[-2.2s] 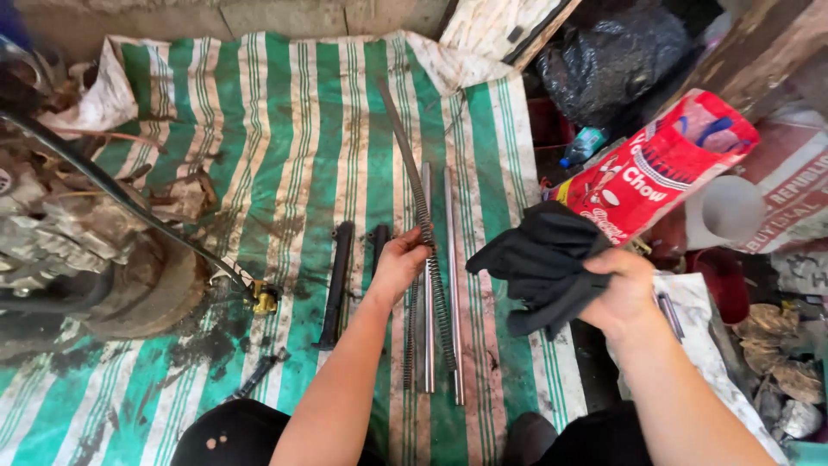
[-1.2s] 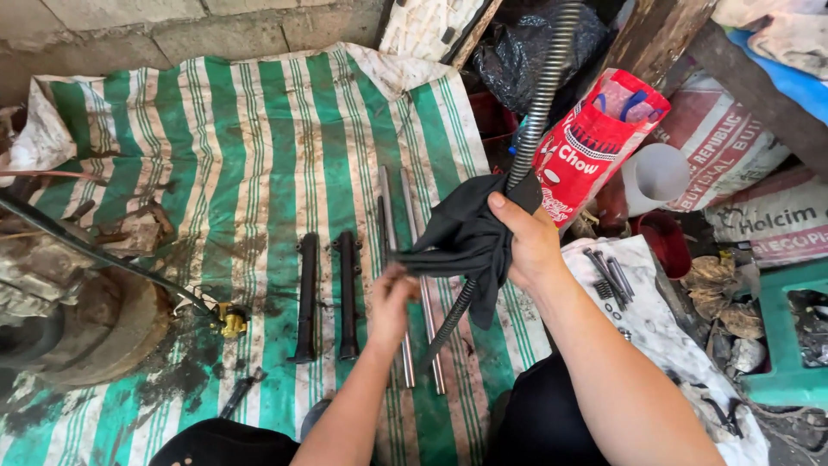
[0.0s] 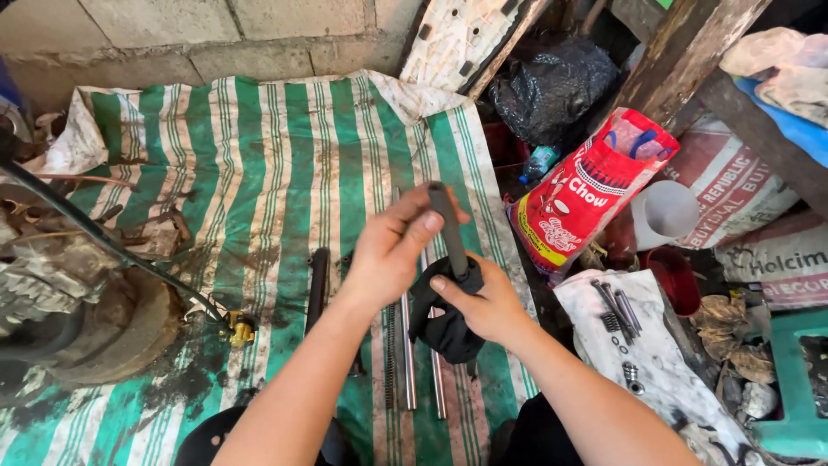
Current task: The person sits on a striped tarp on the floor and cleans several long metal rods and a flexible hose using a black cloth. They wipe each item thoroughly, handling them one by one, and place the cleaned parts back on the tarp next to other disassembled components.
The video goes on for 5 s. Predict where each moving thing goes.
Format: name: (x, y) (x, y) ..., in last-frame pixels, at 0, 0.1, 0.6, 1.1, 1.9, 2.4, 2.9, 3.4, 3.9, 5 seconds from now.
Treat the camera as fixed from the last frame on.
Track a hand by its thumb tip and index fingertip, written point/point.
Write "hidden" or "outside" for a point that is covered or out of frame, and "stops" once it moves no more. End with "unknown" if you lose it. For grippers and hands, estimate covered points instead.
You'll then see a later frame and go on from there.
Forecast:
long metal coil spring: (458, 259) (465, 255) (504, 224) (487, 275) (449, 282) (458, 248) (457, 270) (458, 265) (488, 278) (342, 250)
black cloth: (446, 317) (451, 313) (464, 258) (550, 231) (553, 232) (552, 224) (472, 248) (474, 247) (577, 232) (382, 330)
left hand: (440, 212)/(458, 203) (457, 228)/(472, 220) (466, 317)/(443, 297) (438, 316)/(438, 320) (427, 299)/(424, 296) (422, 276)/(417, 283) (431, 288)/(426, 313) (450, 285)/(441, 291) (460, 299)/(455, 328) (266, 188)/(294, 208)
right hand: (436, 278)/(443, 276) (441, 273)/(449, 269) (465, 229)/(480, 207) (634, 164)/(601, 163) (620, 170)/(582, 168) (601, 191)/(582, 178) (530, 187)/(516, 192) (512, 191)/(516, 202) (651, 165)/(623, 156) (383, 319)/(404, 312)

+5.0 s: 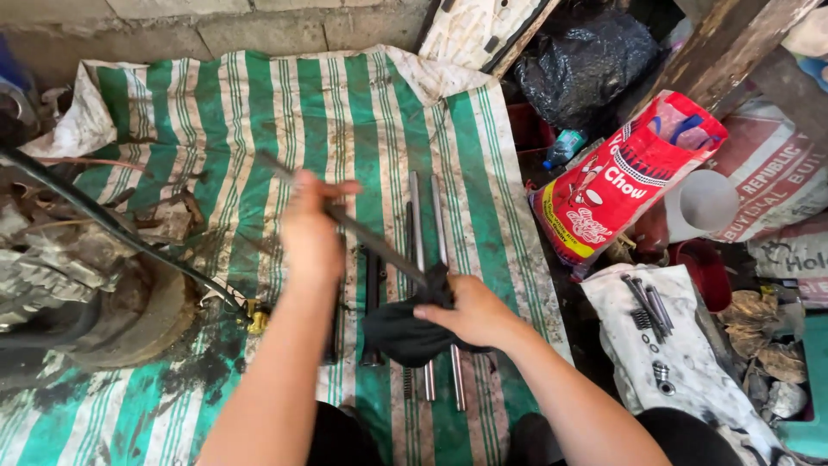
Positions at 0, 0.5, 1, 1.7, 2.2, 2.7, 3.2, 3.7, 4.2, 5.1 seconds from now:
long metal coil spring: (375, 243) (372, 249) (380, 254) (302, 231) (384, 212) (395, 231) (360, 217) (403, 256) (405, 224) (400, 230)
black cloth: (414, 326) (460, 321) (450, 362) (514, 305) (439, 383) (461, 377) (442, 324) (448, 315) (452, 388) (462, 324)
left hand: (298, 178)/(327, 199) (312, 197)/(342, 216) (296, 172)/(329, 203) (231, 172)/(268, 197) (353, 184)/(386, 222) (385, 196)/(404, 240) (328, 180)/(364, 222) (391, 218)/(400, 248) (388, 197)/(411, 242) (407, 217)/(413, 223)
right hand: (416, 316)/(436, 308) (437, 331)/(453, 309) (443, 353)/(451, 349) (570, 295)/(537, 286) (425, 323)/(435, 332) (425, 319)/(430, 319) (428, 339)/(431, 325) (435, 332)/(452, 336) (433, 349)/(439, 337) (435, 344)/(449, 353)

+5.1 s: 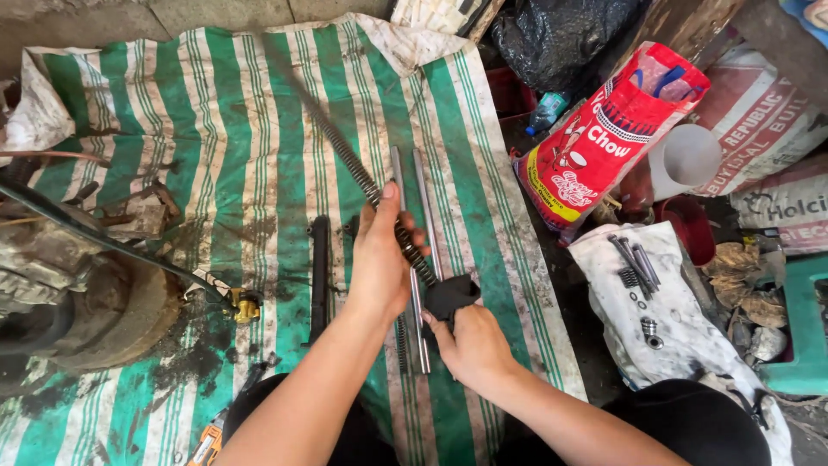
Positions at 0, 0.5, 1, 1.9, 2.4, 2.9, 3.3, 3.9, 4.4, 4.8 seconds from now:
long metal coil spring: (380, 205) (370, 194) (334, 200) (398, 198) (368, 215) (382, 208) (456, 217) (400, 188) (378, 177) (420, 181)
black cloth: (452, 296) (419, 386) (511, 285) (491, 394) (430, 306) (506, 261) (515, 302) (464, 268) (480, 302) (549, 214)
left hand: (385, 188)/(393, 196) (350, 161)/(377, 205) (290, 149)/(326, 183) (385, 184)/(403, 238) (353, 169)/(364, 205) (436, 214)/(400, 220) (491, 262)/(458, 253) (445, 188)/(414, 187) (350, 143)/(370, 160) (370, 171)/(393, 184)
right hand: (425, 318)/(440, 326) (440, 375)/(430, 361) (531, 262)/(514, 251) (432, 316)/(430, 330) (433, 316)/(444, 303) (528, 281)/(514, 265) (547, 282)/(535, 252) (460, 255)/(477, 264) (463, 291)/(460, 281) (547, 185)/(560, 165)

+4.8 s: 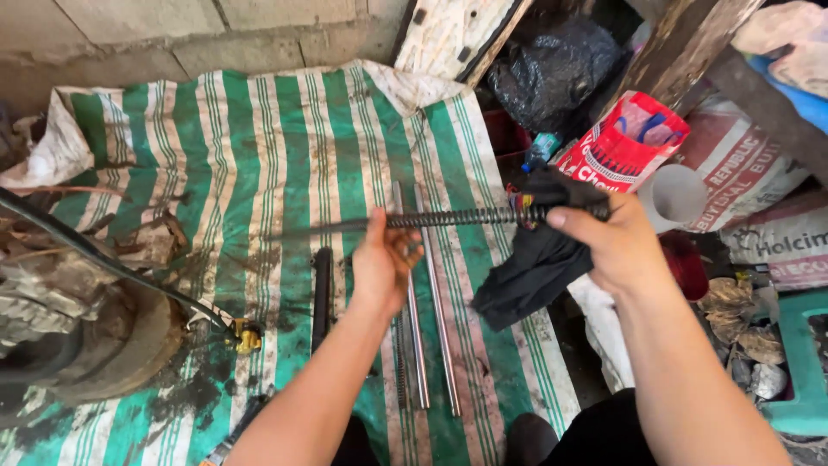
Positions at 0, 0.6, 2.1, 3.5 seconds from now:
long metal coil spring: (420, 220) (468, 209) (431, 227) (414, 237)
black cloth: (541, 252) (482, 261) (488, 238) (423, 306)
left hand: (374, 210)/(396, 222) (462, 241)/(445, 216) (432, 237)/(426, 199) (438, 240)/(437, 251)
right hand: (538, 225)/(549, 207) (459, 215)/(474, 211) (482, 199)/(475, 184) (628, 283)/(601, 266)

